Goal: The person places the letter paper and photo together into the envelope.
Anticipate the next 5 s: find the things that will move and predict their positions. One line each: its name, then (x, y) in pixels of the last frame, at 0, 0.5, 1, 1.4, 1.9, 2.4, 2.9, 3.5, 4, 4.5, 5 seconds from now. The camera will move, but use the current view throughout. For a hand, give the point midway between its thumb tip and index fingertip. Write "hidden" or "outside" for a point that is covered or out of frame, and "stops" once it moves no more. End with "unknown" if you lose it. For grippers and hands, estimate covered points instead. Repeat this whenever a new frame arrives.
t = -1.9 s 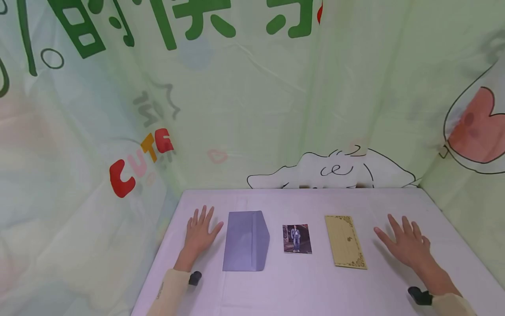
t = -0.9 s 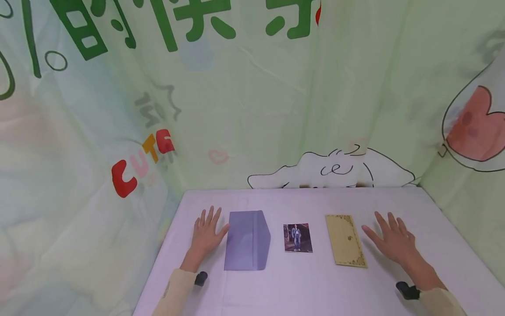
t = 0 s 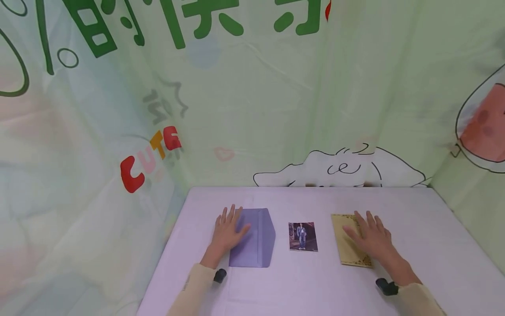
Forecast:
left hand: (257, 216) (263, 217) (266, 220) (270, 221) (273, 220) (275, 222) (274, 225) (273, 226) (270, 227) (268, 229) (263, 237)
right hand: (362, 220) (348, 223) (336, 225) (326, 225) (311, 228) (297, 232) (284, 236) (279, 238) stops

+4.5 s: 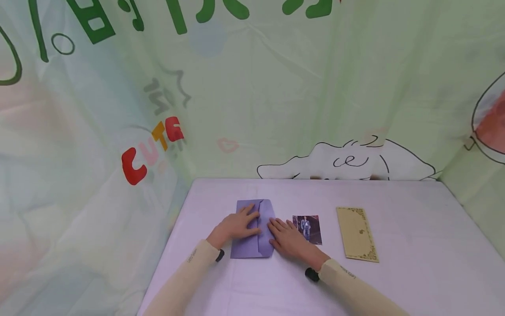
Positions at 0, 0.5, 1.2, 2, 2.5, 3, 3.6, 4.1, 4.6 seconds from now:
small photo of a person: (307, 230) (307, 230) (307, 230) (307, 230) (306, 229) (306, 229) (306, 231) (303, 229) (294, 227)

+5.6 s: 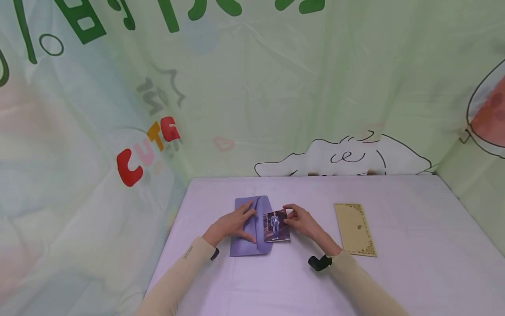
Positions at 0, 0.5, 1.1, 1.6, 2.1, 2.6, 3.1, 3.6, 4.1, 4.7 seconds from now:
small photo of a person: (276, 226) (267, 226) (260, 228) stops
right hand: (296, 214) (286, 214) (274, 216) (268, 218) (267, 220) (268, 220) (281, 221) (315, 222) (348, 221) (365, 222)

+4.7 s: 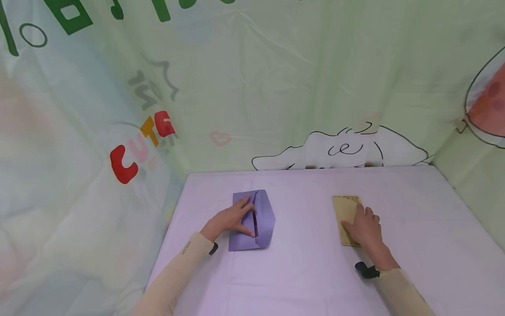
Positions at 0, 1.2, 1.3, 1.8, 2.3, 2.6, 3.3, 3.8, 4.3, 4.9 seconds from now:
folded tan letter paper: (350, 221) (351, 221) (350, 220) (337, 220) (323, 218) (317, 216) (300, 215) (287, 214) (276, 217) (267, 217)
right hand: (362, 213) (374, 207) (372, 207) (359, 205) (344, 203) (338, 202) (321, 200) (308, 199) (296, 201) (286, 202)

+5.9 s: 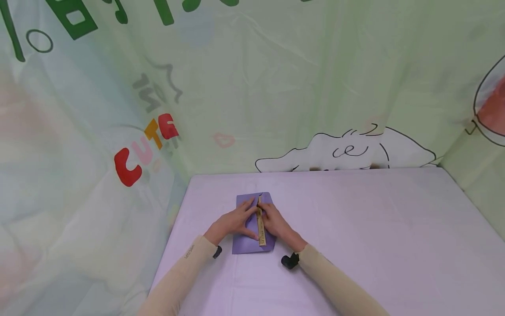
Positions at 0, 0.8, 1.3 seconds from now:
right hand: (273, 208) (272, 209) (280, 218)

